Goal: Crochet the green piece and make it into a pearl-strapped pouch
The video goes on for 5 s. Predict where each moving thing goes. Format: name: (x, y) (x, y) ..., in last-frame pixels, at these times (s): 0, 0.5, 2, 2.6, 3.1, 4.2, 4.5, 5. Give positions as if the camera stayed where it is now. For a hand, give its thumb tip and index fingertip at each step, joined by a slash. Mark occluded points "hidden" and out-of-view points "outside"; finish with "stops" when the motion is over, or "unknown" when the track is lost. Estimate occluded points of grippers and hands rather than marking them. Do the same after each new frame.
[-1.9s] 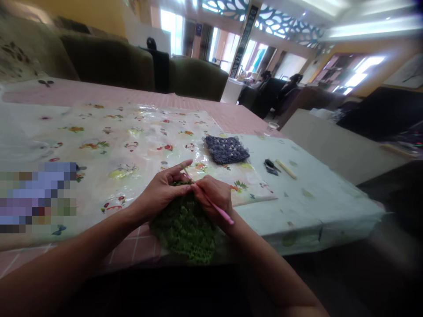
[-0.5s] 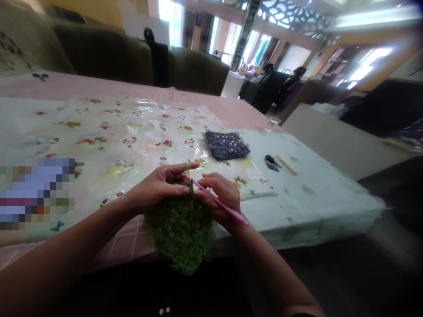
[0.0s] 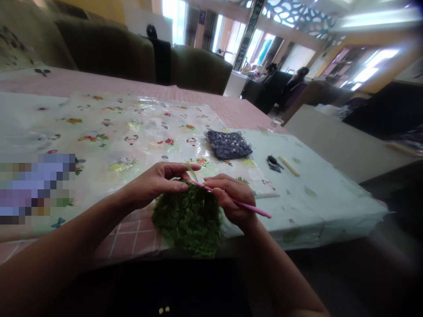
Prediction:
green crochet piece: (188, 222) (186, 220) (183, 215) (182, 224) (187, 229) (180, 231) (179, 235) (187, 238)
pink crochet hook: (231, 200) (231, 199) (201, 211) (222, 207) (218, 206) (209, 218) (220, 216) (219, 208)
left hand: (191, 187)/(198, 176) (188, 183)/(190, 181) (191, 175)/(189, 157) (190, 181)/(197, 162) (196, 189)/(204, 176) (195, 192)/(205, 167) (189, 189)/(204, 162) (197, 198)/(207, 176)
right hand: (212, 189)/(202, 189) (208, 187)/(196, 188) (189, 180)/(193, 188) (203, 193)/(200, 194) (201, 189)/(200, 191) (193, 197)/(193, 196) (200, 205)/(198, 201) (199, 203)/(200, 200)

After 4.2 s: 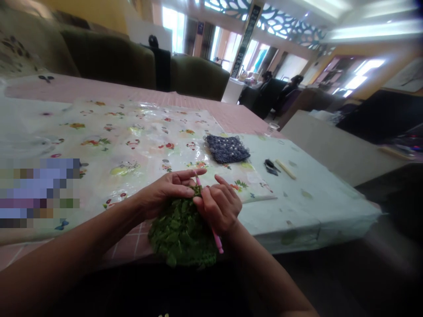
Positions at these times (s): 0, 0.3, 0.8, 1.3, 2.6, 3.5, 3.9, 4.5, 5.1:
green crochet piece: (182, 232) (181, 235) (189, 238) (194, 223) (188, 223) (189, 224) (188, 231) (190, 239) (192, 229)
pink crochet hook: (210, 218) (220, 216) (219, 209) (231, 204) (231, 206) (213, 207) (214, 213) (227, 206) (233, 207)
left hand: (196, 193)/(205, 170) (191, 191)/(204, 165) (198, 199)/(207, 178) (194, 192)/(202, 171) (191, 186)/(197, 161) (197, 185)/(194, 160) (197, 192)/(205, 172) (198, 196)/(206, 175) (196, 195)/(204, 176)
right hand: (194, 199)/(194, 197) (202, 206)/(200, 202) (200, 204)/(201, 201) (216, 196)/(207, 191) (213, 194)/(208, 199) (195, 186)/(198, 195) (196, 198)/(196, 197) (211, 198)/(209, 202) (215, 195)/(205, 195)

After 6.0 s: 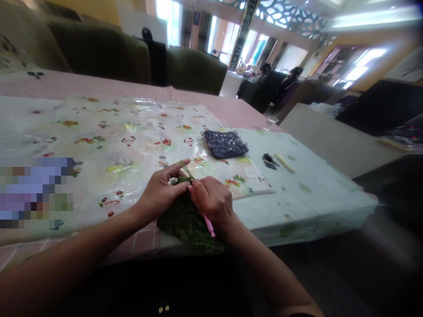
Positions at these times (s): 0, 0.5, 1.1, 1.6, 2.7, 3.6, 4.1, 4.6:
green crochet piece: (187, 222) (186, 223) (189, 229) (187, 228) (187, 228) (185, 204) (189, 196) (200, 192)
pink crochet hook: (204, 214) (222, 208) (217, 206) (218, 200) (236, 201) (195, 163) (190, 168) (191, 170)
left hand: (192, 182)/(193, 163) (191, 186)/(198, 166) (196, 194)/(204, 177) (194, 187)/(196, 158) (189, 189)/(199, 167) (177, 160)/(171, 171) (178, 170)/(172, 174) (178, 172)/(172, 177)
right hand: (189, 186)/(192, 190) (200, 194)/(197, 191) (200, 193)/(198, 195) (199, 186)/(198, 188) (220, 189)/(215, 199) (203, 184)/(213, 194) (220, 254)/(190, 246) (162, 233)/(148, 213)

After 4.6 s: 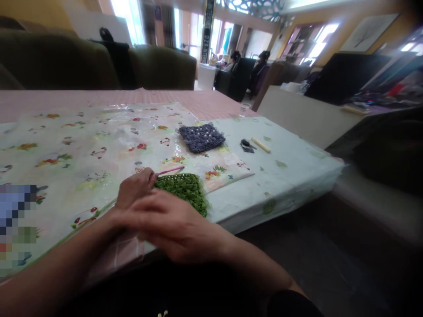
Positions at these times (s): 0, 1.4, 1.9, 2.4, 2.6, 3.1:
green crochet piece: (182, 190) (174, 194) (112, 220) (68, 194) (61, 198) (122, 224)
pink crochet hook: (170, 171) (166, 154) (129, 141) (87, 126) (75, 123) (161, 159)
left hand: (156, 176)/(151, 182) (147, 168)/(146, 173) unknown
right hand: (135, 242)/(117, 225) (190, 160)/(190, 166) (118, 210)/(114, 191) (84, 279)/(62, 264) (82, 281)/(90, 274) (140, 175)/(142, 172)

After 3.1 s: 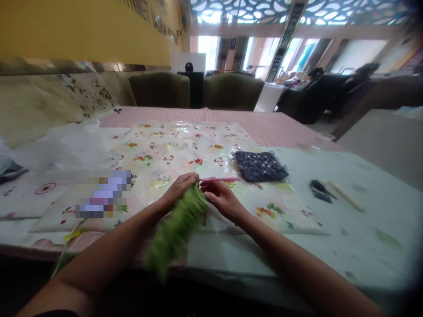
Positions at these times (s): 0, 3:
green crochet piece: (177, 227) (248, 221)
pink crochet hook: (219, 180) (259, 180)
left hand: (201, 175)/(196, 186) (181, 188)/(184, 175)
right hand: (202, 192)/(201, 188) (242, 177)/(238, 184)

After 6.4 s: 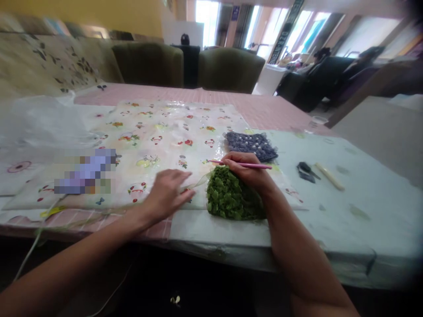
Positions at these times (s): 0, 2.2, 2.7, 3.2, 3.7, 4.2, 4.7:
green crochet piece: (233, 195) (254, 182) (239, 193) (234, 191) (226, 191) (217, 194) (215, 196)
pink crochet hook: (241, 165) (272, 153) (251, 163) (249, 163) (245, 167) (232, 173) (231, 173)
right hand: (223, 161)/(224, 170) (255, 148)/(253, 155) (238, 157)/(234, 165) (235, 156)/(231, 163) (230, 159)/(226, 160) (218, 168)/(216, 164) (217, 170)/(212, 165)

